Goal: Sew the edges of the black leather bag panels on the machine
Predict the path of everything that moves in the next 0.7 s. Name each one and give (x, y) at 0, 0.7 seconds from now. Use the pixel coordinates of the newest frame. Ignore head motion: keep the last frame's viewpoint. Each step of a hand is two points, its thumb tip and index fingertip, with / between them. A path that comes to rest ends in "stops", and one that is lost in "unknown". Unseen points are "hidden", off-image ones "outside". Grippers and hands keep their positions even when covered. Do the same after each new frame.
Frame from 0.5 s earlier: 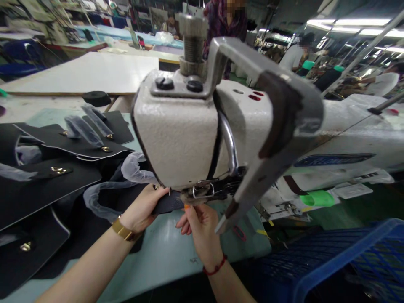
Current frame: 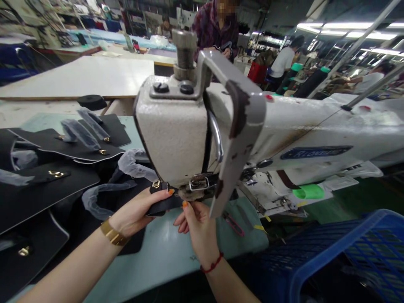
left hand: (177, 191)/(177, 190) (175, 189)/(175, 180)

